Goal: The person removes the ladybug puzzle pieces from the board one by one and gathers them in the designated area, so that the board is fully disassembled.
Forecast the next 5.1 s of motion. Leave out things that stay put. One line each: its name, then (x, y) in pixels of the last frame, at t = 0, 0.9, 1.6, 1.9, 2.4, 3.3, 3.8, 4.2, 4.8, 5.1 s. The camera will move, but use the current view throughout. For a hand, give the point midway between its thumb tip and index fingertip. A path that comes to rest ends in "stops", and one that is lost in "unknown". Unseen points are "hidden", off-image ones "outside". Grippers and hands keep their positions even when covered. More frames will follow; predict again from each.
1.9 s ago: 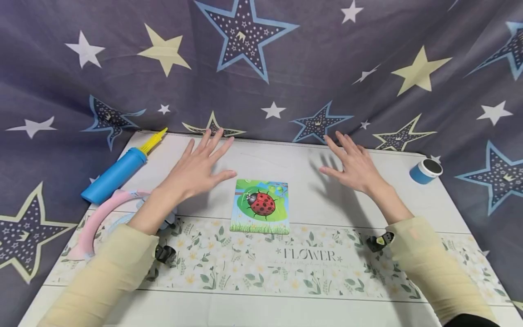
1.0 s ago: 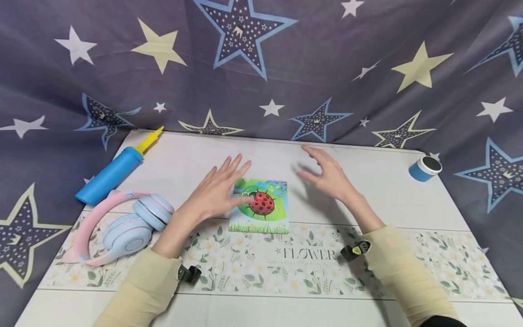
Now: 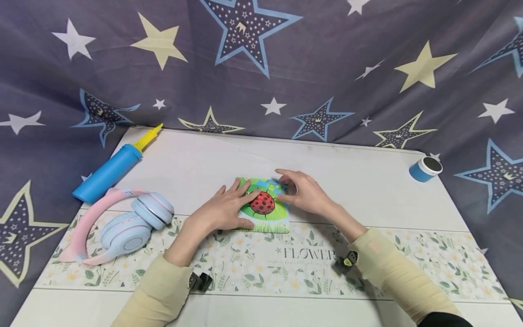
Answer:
blue and green corner puzzle piece: (278, 188) (278, 188) (278, 188) (278, 188) (278, 188) (278, 188) (278, 188) (278, 188) (281, 187) (292, 187)
left hand: (252, 207) (258, 215) unknown
right hand: (270, 185) (270, 190) (268, 189) (268, 191) (268, 192) (268, 191) (271, 189) (271, 188) (278, 186) (289, 184)

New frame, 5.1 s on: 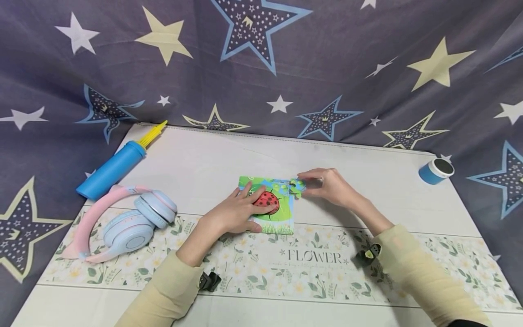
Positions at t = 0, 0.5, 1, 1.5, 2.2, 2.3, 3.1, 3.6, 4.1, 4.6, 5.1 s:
blue and green corner puzzle piece: (297, 187) (326, 185) (350, 187) (367, 187) (375, 188) stops
right hand: (294, 185) (324, 182) (346, 184) (362, 185) (372, 186) (372, 187) (357, 170) (336, 160) (307, 164) (282, 187) (276, 199)

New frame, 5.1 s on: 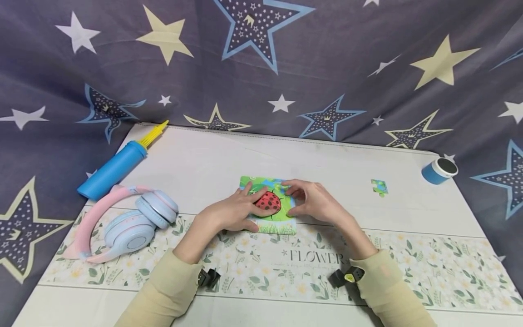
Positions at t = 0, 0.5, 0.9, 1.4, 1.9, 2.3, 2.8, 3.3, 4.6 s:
red spotted and green puzzle piece: (281, 203) (282, 202) (282, 202) (282, 203) (283, 202) (284, 202) (296, 200) (315, 196) (373, 200)
right hand: (278, 199) (277, 202) (277, 204) (277, 205) (277, 204) (278, 203) (293, 199) (311, 197) (370, 199)

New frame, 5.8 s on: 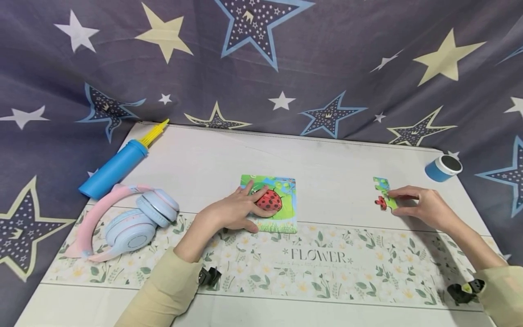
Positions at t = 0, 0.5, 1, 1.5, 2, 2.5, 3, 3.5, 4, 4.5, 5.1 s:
right hand: (382, 204) (381, 198) (369, 174) (347, 163) (322, 164) (291, 186) (277, 206) (275, 214) (274, 220) stops

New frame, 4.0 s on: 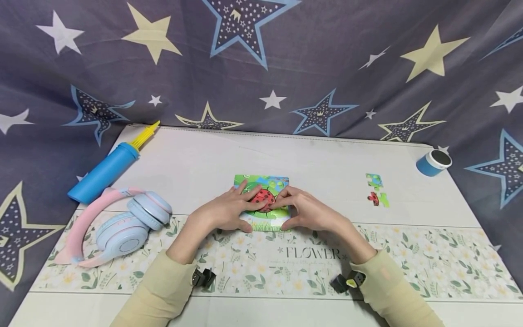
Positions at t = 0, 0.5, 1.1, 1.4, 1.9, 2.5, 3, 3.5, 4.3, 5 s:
light green corner puzzle piece: (279, 216) (279, 216) (279, 216) (279, 217) (280, 215) (296, 209) (324, 209) (349, 210) (378, 216) (385, 219)
right hand: (268, 219) (268, 219) (267, 218) (268, 217) (272, 215) (289, 209) (317, 208) (343, 208) (371, 215) (377, 219)

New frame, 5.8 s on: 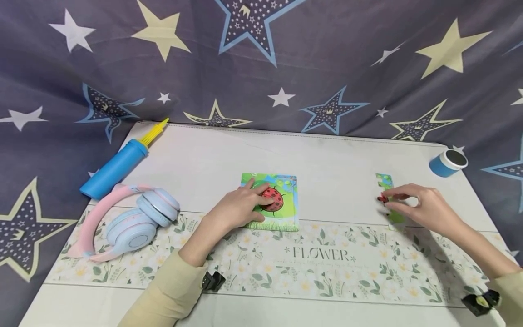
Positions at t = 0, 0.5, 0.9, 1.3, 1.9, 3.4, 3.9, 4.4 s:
right hand: (379, 201) (345, 180) (317, 170) (292, 168) (269, 180) stops

